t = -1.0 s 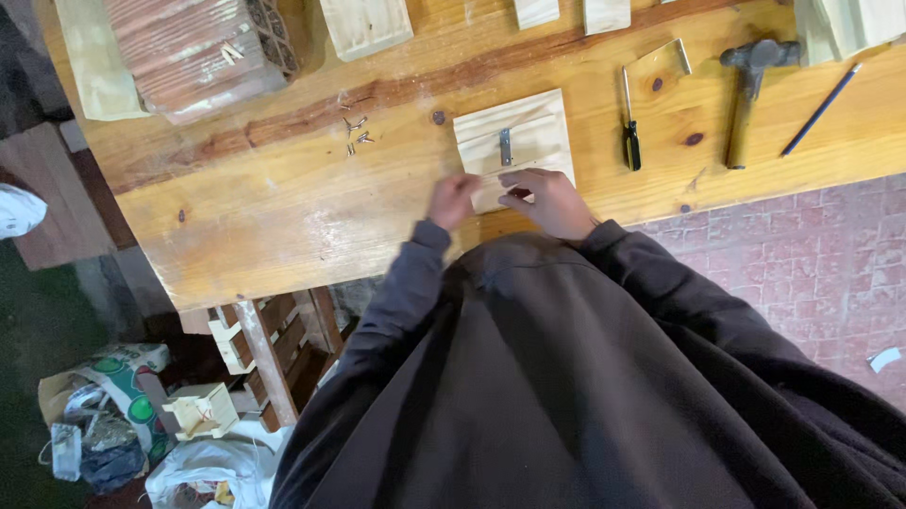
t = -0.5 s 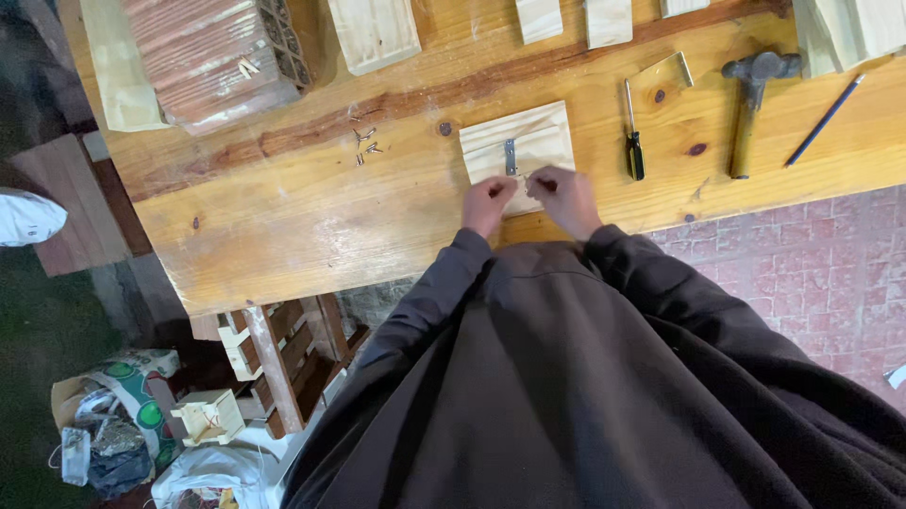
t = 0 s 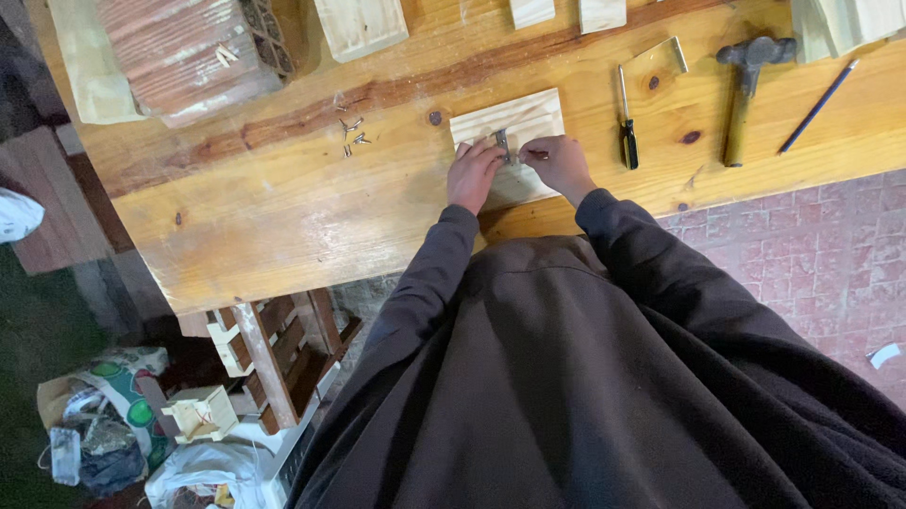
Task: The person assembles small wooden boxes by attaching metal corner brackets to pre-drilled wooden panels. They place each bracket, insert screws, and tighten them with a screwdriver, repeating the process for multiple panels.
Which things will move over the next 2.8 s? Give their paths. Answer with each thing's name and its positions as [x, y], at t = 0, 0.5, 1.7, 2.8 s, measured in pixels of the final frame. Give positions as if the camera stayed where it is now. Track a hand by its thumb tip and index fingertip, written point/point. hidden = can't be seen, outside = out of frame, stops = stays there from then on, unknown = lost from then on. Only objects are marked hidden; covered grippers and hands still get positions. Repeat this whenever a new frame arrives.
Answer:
black and yellow screwdriver: [627, 124] [627, 124] [627, 124] [545, 159]
right hand: [523, 158]/[520, 151] [517, 159]/[513, 154] [515, 156]/[514, 152] [550, 161]/[560, 150]

